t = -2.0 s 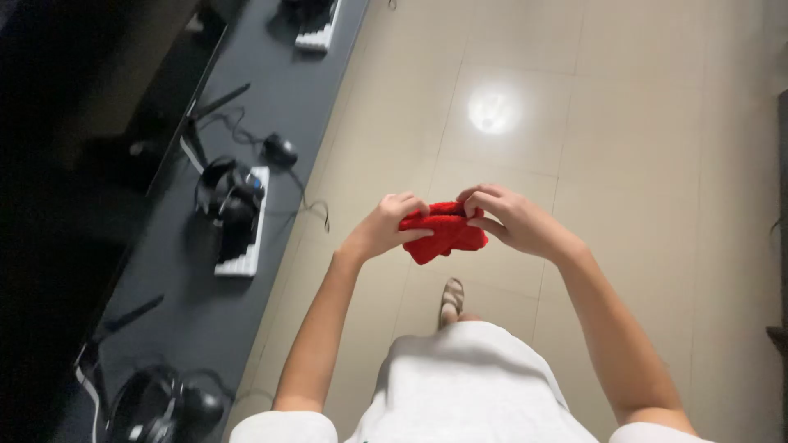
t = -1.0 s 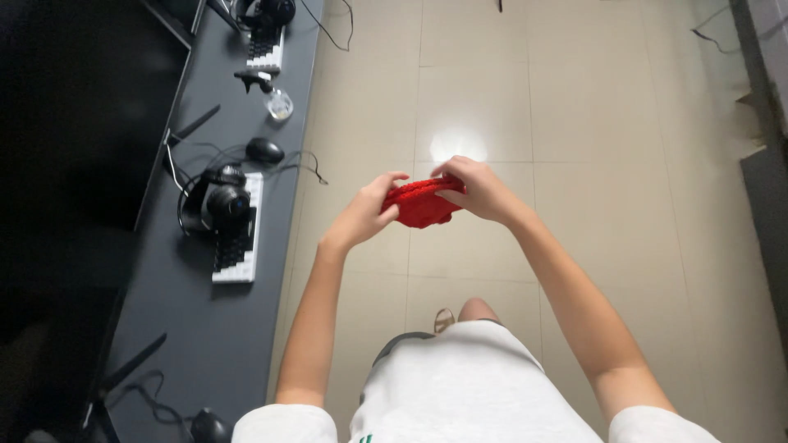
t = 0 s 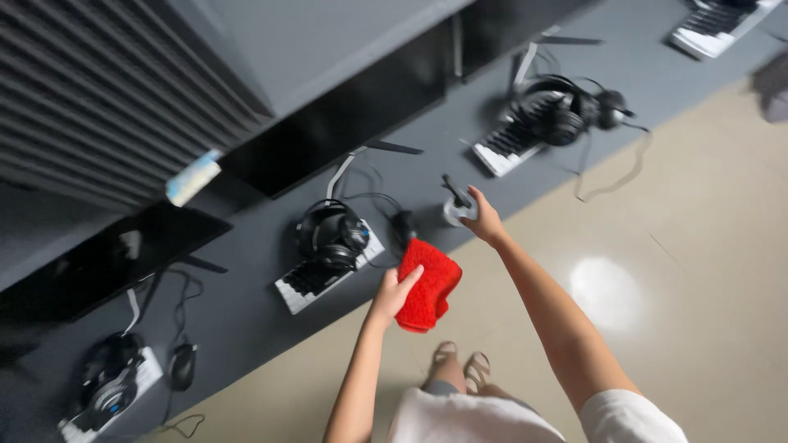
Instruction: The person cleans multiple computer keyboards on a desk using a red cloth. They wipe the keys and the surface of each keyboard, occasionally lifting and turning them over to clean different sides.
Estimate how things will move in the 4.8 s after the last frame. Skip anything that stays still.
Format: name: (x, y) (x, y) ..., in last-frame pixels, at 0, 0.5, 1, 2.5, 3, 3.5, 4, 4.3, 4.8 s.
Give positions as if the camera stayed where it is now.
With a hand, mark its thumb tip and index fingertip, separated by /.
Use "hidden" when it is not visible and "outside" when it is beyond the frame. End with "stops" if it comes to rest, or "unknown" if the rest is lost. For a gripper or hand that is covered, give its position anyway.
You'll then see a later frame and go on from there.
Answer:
red cloth: (426, 285) (404, 263) (477, 223) (573, 239) (519, 213) (474, 218) (409, 252) (408, 257) (516, 254)
clear spray bottle with black trigger: (458, 206) (458, 222) (511, 312) (570, 359) (535, 330) (502, 316) (460, 226) (446, 214) (448, 211)
left hand: (419, 269)/(426, 273) (396, 246)/(400, 247) (488, 198)/(487, 204) (554, 223)/(548, 232) (494, 189)/(477, 197) (456, 206)/(442, 215) (402, 252)/(406, 255) (402, 259)/(418, 245) (519, 228)/(525, 216)
right hand: (460, 220)/(469, 184) (450, 214)/(450, 196) (506, 296)/(501, 282) (571, 340)/(571, 326) (536, 324)/(531, 302) (499, 308)/(494, 290) (447, 220)/(457, 199) (434, 214)/(454, 184) (542, 247)/(527, 231)

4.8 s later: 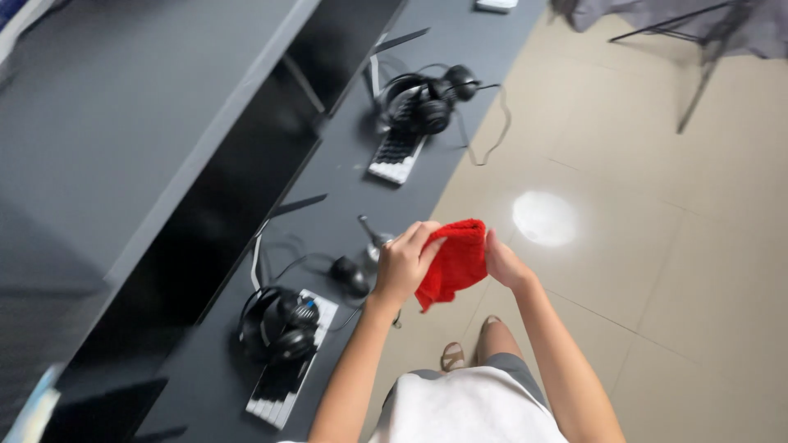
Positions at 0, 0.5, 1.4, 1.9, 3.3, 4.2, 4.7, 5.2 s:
red cloth: (453, 260) (567, 172) outside outside outside outside outside outside
white keyboard with black keys: (496, 5) (496, 5) (496, 5) (496, 5) (496, 5) outside outside outside
left hand: (441, 241)/(439, 227) (535, 106)/(561, 113) outside outside outside outside outside outside
right hand: (471, 238)/(452, 229) (595, 153)/(578, 154) outside outside outside outside outside outside

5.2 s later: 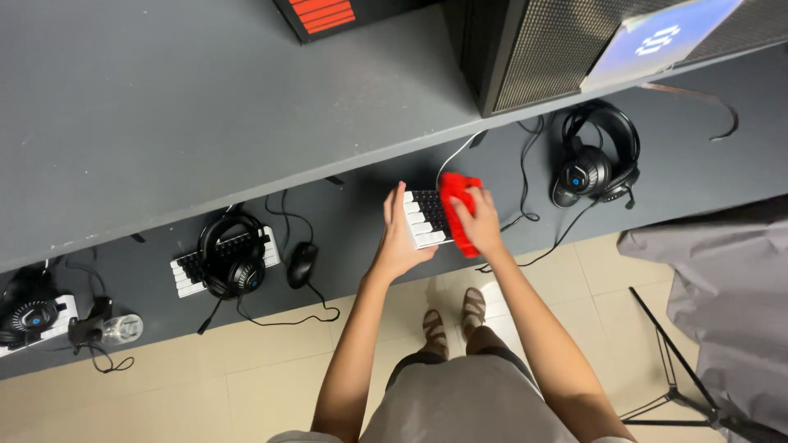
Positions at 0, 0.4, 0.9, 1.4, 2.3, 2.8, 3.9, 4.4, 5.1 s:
red cloth: (462, 209) (437, 214) (417, 226) (482, 196) (465, 195) (483, 193) (468, 194) (471, 200) (445, 221)
white keyboard with black keys: (446, 215) (456, 222) (456, 218) (441, 217) (433, 216) (433, 217) (429, 215) (432, 219) (438, 219)
left hand: (433, 248)/(400, 184) (436, 257)/(396, 199) (442, 257)/(399, 199) (424, 250)/(387, 195) (408, 228)/(378, 189) (405, 228)/(375, 190) (405, 229)/(378, 188) stops
right hand: (454, 203)/(466, 192) (435, 214)/(446, 198) (416, 235)/(425, 220) (478, 192)/(491, 178) (464, 207)/(453, 182) (483, 211)/(464, 188) (449, 207)/(456, 200) (457, 216)/(461, 204) (433, 217)/(441, 209)

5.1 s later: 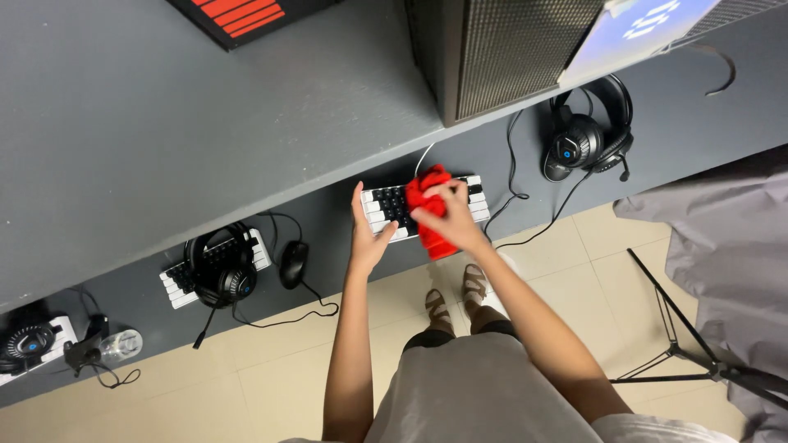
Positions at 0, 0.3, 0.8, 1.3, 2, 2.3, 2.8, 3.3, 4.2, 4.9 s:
red cloth: (432, 210) (445, 198) (463, 195) (420, 219) (438, 218) (464, 197) (394, 192) (501, 156) (521, 178) (467, 183)
white keyboard with black keys: (425, 208) (423, 211) (417, 212) (427, 208) (454, 205) (461, 213) (458, 184) (441, 193) (448, 209) (453, 209)
left hand: (396, 223)/(362, 182) (384, 214)/(361, 186) (371, 210)/(355, 191) (358, 210)/(360, 190) (423, 240)/(422, 222) (420, 235)/(421, 214) (402, 215)/(400, 196) (400, 218)/(394, 207) (442, 226)/(445, 195) (468, 219)/(462, 203)
right hand: (419, 207)/(427, 198) (444, 215)/(434, 187) (459, 203)/(460, 179) (422, 230)/(418, 201) (442, 229)/(448, 210) (460, 211)/(470, 191) (401, 216)/(403, 192) (501, 150)/(517, 136) (525, 171)/(532, 157) (459, 206)/(465, 178)

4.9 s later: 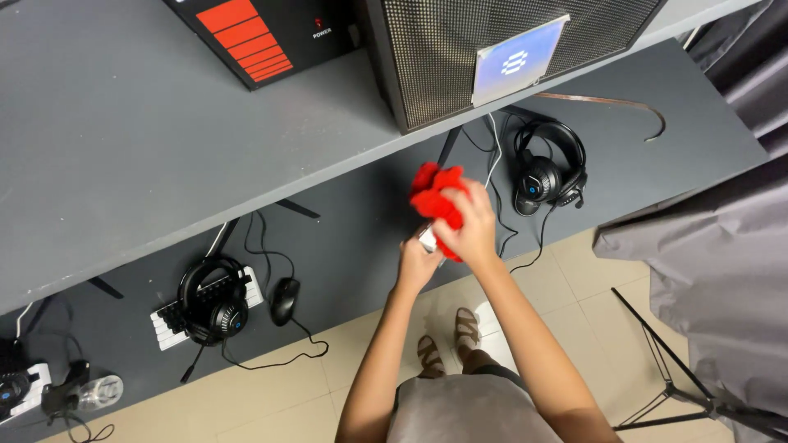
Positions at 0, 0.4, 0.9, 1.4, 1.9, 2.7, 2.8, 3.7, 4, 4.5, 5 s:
red cloth: (440, 203) (454, 215) (438, 224) (460, 218) (452, 214) (414, 235) (409, 233) (457, 250) (456, 249) (407, 240) (476, 242)
white keyboard with black keys: (432, 234) (429, 224) (413, 231) (416, 242) (422, 239) (422, 233) (419, 228) (397, 231) (399, 229) (407, 229) (439, 208)
left hand: (446, 242)/(441, 228) (432, 241)/(425, 220) (424, 241)/(415, 227) (401, 251)/(394, 240) (419, 258)/(407, 232) (386, 223)/(382, 204) (388, 219)/(379, 200) (367, 225)/(350, 211) (368, 222)/(351, 209) (356, 220)/(371, 203) (443, 205)/(419, 182)
right hand: (434, 224)/(438, 198) (466, 210)/(463, 195) (448, 222)/(455, 207) (452, 204)/(454, 196) (457, 204)/(456, 197) (407, 250)/(405, 220) (405, 248)/(402, 217) (451, 237)/(463, 226) (450, 236)/(458, 224) (404, 248)/(406, 223) (481, 230)/(481, 214)

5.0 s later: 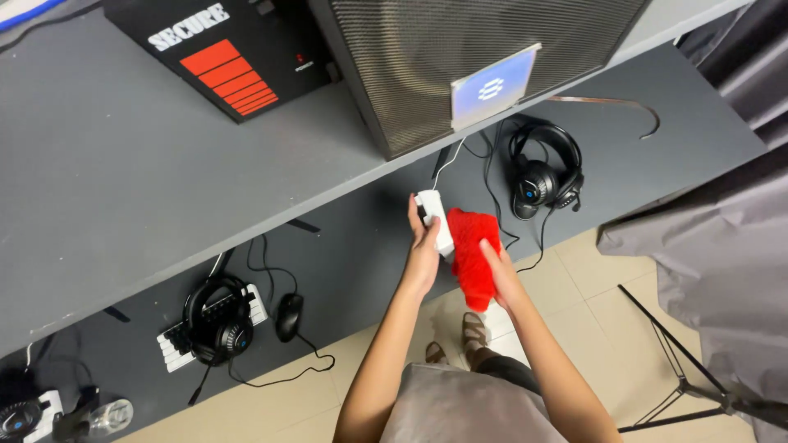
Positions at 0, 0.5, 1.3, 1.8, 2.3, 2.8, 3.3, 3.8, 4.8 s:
red cloth: (474, 253) (523, 251) (478, 269) (429, 300) (317, 349) (256, 374) (300, 339) (340, 322) (224, 326)
white keyboard with black keys: (435, 223) (483, 223) (434, 241) stops
black headset: (218, 320) (218, 320) (218, 320) (218, 320) (218, 320) (202, 319) (270, 281) (315, 276) (299, 286)
left hand: (437, 219)/(413, 197) (471, 246)/(471, 231) (395, 274)/(386, 269) (395, 285)/(391, 274) (271, 339)/(268, 329) (223, 355)/(202, 335) (277, 325)/(263, 297) (323, 298)/(321, 285) (186, 355)/(169, 352)
right hand: (478, 242)/(478, 225) (518, 231)/(531, 216) (485, 241)/(470, 247) (431, 270)/(412, 281) (312, 323)/(302, 331) (248, 350)/(244, 354) (303, 317)/(295, 314) (343, 309)/(341, 301) (214, 338)/(216, 310)

